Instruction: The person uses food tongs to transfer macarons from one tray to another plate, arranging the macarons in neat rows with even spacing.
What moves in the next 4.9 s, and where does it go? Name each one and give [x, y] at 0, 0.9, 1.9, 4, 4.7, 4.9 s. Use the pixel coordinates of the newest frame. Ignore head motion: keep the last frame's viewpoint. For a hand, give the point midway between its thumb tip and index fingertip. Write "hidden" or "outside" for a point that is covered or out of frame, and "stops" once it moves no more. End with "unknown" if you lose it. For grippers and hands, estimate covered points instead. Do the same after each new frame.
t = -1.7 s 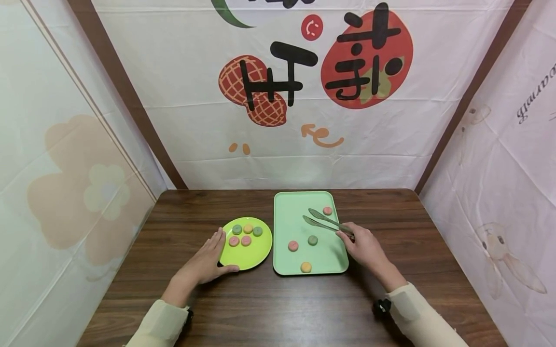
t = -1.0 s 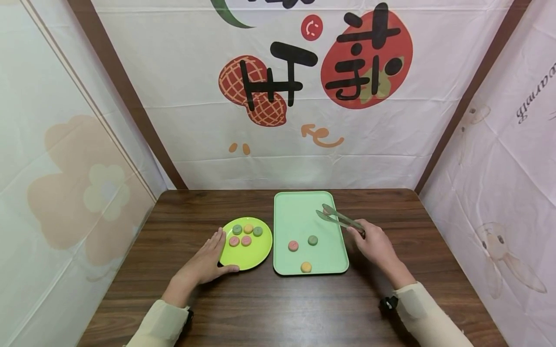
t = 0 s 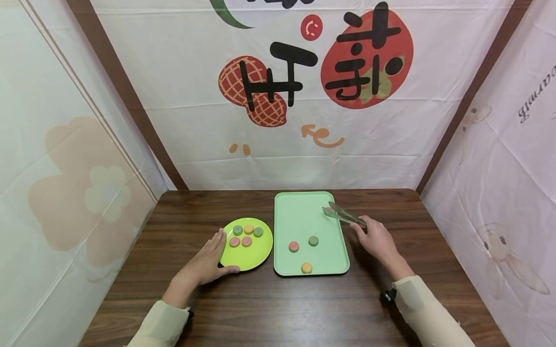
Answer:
green food tongs: [346, 217] [345, 216] [342, 217] [323, 224] [316, 227] [314, 228]
pink macaron: [328, 210] [329, 210] [327, 209] [304, 217] [297, 219] [295, 220]
right hand: [342, 222] [341, 221] [339, 222] [319, 230] [312, 234] [310, 235]

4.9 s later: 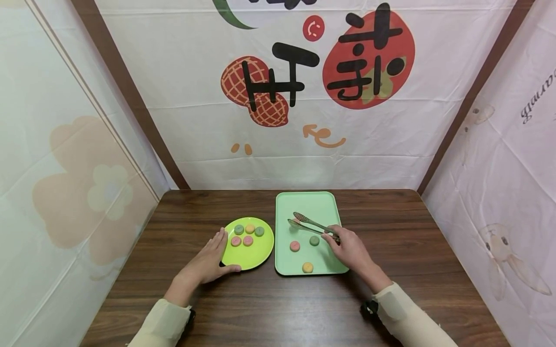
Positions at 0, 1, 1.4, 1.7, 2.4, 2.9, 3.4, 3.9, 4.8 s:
green food tongs: [315, 227] [304, 232] [299, 236] [295, 238] [288, 240] [284, 241] stops
pink macaron: [296, 220] [284, 227] [279, 230] [275, 233] [268, 236] [264, 238] [261, 239] stops
right hand: [311, 234] [301, 241] [296, 242] [292, 245] [283, 247] [280, 248] stops

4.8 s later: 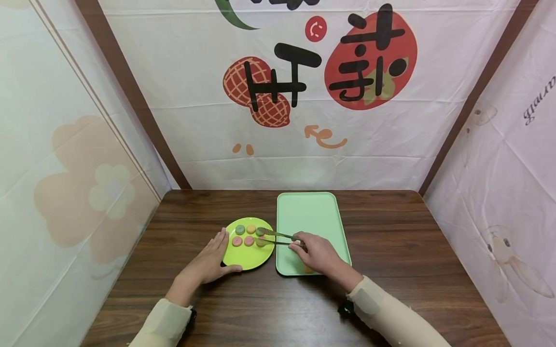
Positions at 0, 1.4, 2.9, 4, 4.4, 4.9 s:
green food tongs: [282, 239] [313, 236] [321, 248] [321, 248] [319, 248] [314, 246]
right hand: [279, 244] [311, 243] [320, 253] [320, 253] [318, 252] [313, 251]

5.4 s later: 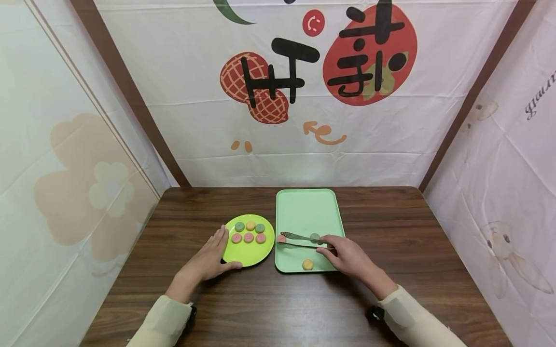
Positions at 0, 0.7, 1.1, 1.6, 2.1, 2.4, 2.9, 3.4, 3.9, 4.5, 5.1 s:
green food tongs: [307, 242] [292, 242] [284, 243] [276, 244] [268, 247] [264, 247] [258, 248] [255, 247] [254, 248] [256, 246] [272, 240]
pink macaron: [281, 239] [267, 239] [259, 242] [251, 243] [244, 245] [239, 247] [235, 248] stops
right hand: [306, 248] [293, 247] [285, 247] [276, 248] [268, 250] [263, 251] [257, 250] [254, 250] [253, 250] [258, 248] [271, 244]

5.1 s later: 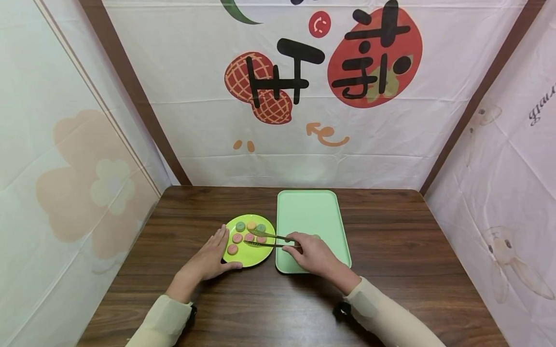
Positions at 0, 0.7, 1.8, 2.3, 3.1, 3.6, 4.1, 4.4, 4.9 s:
green food tongs: [274, 241] [293, 238] [328, 236] [336, 241] [340, 246] [340, 246] [338, 245] [336, 244] [328, 242]
green macaron: [316, 238] [316, 238] [316, 238] [316, 238] [316, 238] [316, 239] [314, 239] [310, 239] [303, 238]
right hand: [273, 245] [292, 243] [326, 243] [333, 247] [338, 253] [338, 252] [337, 251] [334, 249] [327, 249]

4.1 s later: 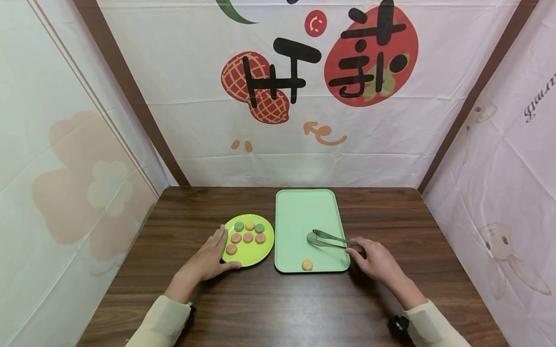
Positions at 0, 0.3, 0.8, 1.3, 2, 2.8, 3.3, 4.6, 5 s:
green food tongs: [336, 243] [333, 242] [326, 241] [319, 241] [306, 243] [288, 245] [278, 247] [268, 249] [268, 249]
green macaron: [312, 237] [308, 237] [301, 236] [294, 235] [281, 239] [262, 243] [253, 247] [244, 249] [244, 249]
right hand: [335, 249] [332, 248] [325, 247] [318, 246] [305, 247] [288, 249] [278, 250] [266, 251] [267, 251]

